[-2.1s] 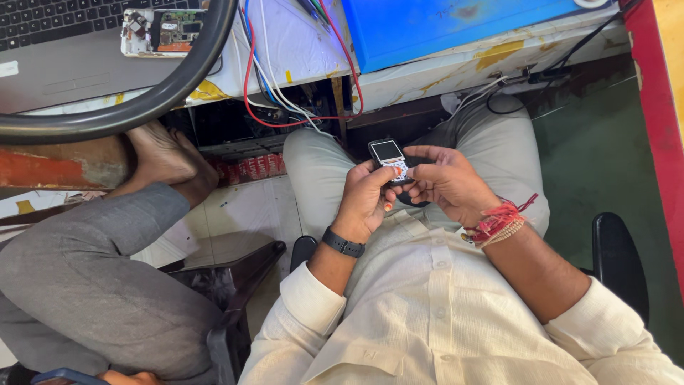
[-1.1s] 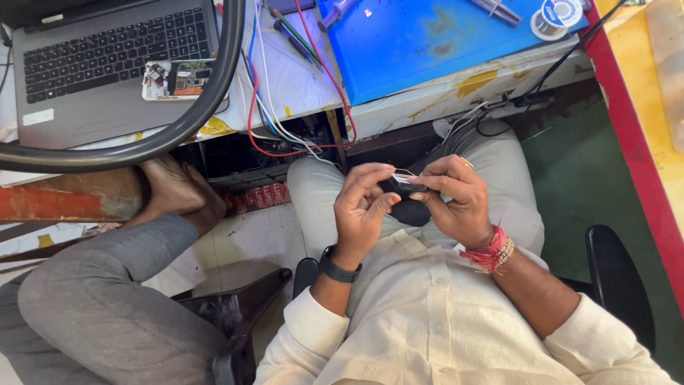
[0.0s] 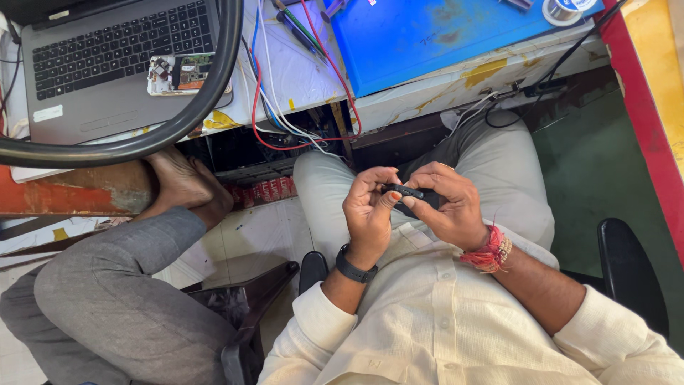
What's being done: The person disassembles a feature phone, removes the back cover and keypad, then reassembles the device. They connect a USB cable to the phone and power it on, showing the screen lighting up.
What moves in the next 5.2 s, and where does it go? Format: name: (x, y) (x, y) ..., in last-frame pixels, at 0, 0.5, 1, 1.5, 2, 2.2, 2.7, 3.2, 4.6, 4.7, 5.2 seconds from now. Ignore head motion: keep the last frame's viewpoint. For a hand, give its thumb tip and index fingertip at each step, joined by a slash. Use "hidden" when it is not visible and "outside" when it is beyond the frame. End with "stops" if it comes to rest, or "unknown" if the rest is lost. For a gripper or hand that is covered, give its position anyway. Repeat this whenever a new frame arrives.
black and silver feature phone: (407, 192) (410, 200) (409, 173) (322, 176) (280, 174) (294, 168) (410, 202) (369, 169) (366, 168) (367, 169) (373, 169)
white USB cable: (307, 137) (307, 137) (307, 137) (307, 137) (307, 134) (314, 142) (371, 89) (337, 126) (334, 146) stops
left hand: (400, 190)/(391, 173) (399, 200)/(384, 174) (372, 176)/(375, 169) (332, 187)/(334, 184) (295, 179)/(297, 179) (307, 174)/(308, 173) (401, 219)/(409, 199) (371, 184)/(379, 181) (366, 174)/(371, 175) (368, 174)/(373, 176) (382, 180)/(380, 173)
right hand: (406, 201)/(409, 186) (404, 206)/(411, 193) (409, 202)/(408, 195) (377, 186)/(381, 183) (317, 157)/(317, 140) (321, 165)/(321, 159) (413, 154)/(410, 153) (474, 197)/(465, 189) (405, 194)/(404, 172) (405, 194)/(409, 177) (408, 193)/(412, 183)

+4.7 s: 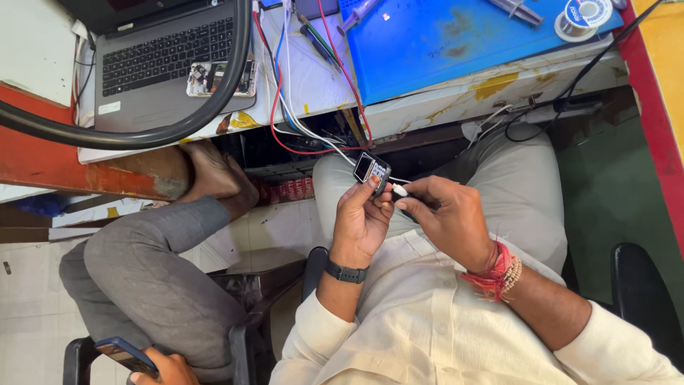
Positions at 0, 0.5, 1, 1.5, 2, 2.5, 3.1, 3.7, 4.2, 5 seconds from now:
black and silver feature phone: (372, 173) (375, 174) (373, 173) (371, 176) (374, 175) (374, 175) (345, 169) (315, 169) (324, 168) (337, 168)
white USB cable: (338, 150) (332, 151) (326, 151) (322, 149) (321, 151) (315, 152) (290, 135) stops
left hand: (371, 178)/(377, 180) (382, 185)/(383, 178) (390, 185)/(376, 169) (393, 189)/(374, 171) (397, 188)/(386, 180) (400, 190)/(395, 184) (370, 181)/(365, 176) (339, 175)/(332, 170) (346, 174)/(342, 170) (356, 176)/(352, 172)
right hand: (399, 199)/(404, 183) (401, 198)/(406, 189) (402, 202)/(408, 196) (407, 206)/(410, 197) (409, 205)/(411, 196) (407, 205)/(410, 195) (378, 195)/(378, 185) (356, 198)/(358, 172) (356, 188)/(356, 178) (366, 190)/(368, 182)

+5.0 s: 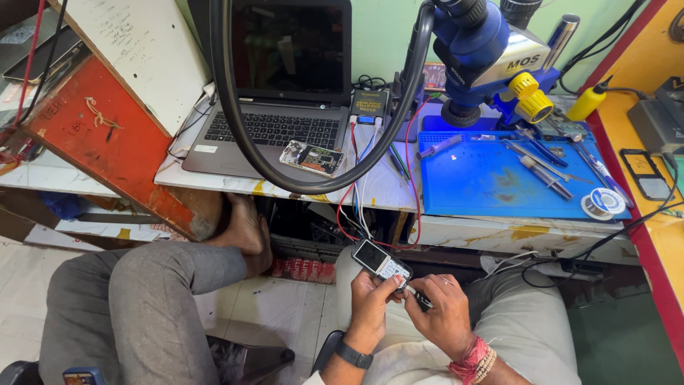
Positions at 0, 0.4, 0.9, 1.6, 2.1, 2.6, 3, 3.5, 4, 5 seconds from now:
right hand: (408, 292)/(414, 286) (409, 294)/(416, 288) (412, 296)/(417, 290) (413, 297)/(418, 292) (411, 297)/(418, 291) (412, 297)/(419, 291) (411, 298)/(417, 291) (412, 295)/(417, 287) (413, 296)/(417, 289) (413, 308)/(422, 292)

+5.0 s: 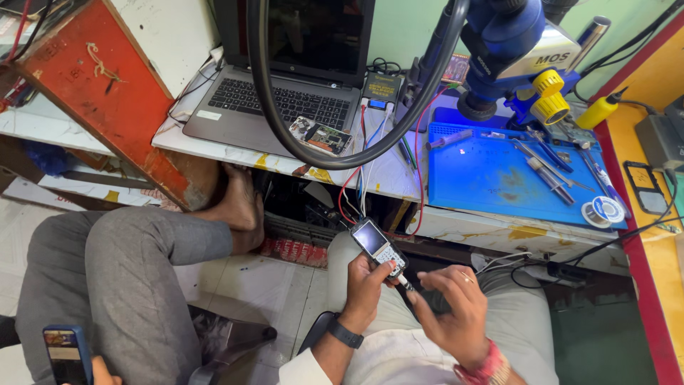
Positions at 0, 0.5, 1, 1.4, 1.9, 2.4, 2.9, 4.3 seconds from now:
black and silver feature phone: (378, 248) (380, 246) (385, 247) (385, 250) (395, 258) (397, 259) (399, 258) (403, 268)
white USB cable: (363, 206) (363, 204) (362, 213) (364, 217) (366, 234) (366, 233) (366, 232) (368, 238)
left hand: (392, 261)/(392, 260) (391, 260)/(391, 257) (396, 265)/(395, 258) (395, 269)/(395, 262) (399, 275)/(402, 269) (399, 277)/(405, 266) (403, 276)/(406, 268) (408, 289)/(411, 277)

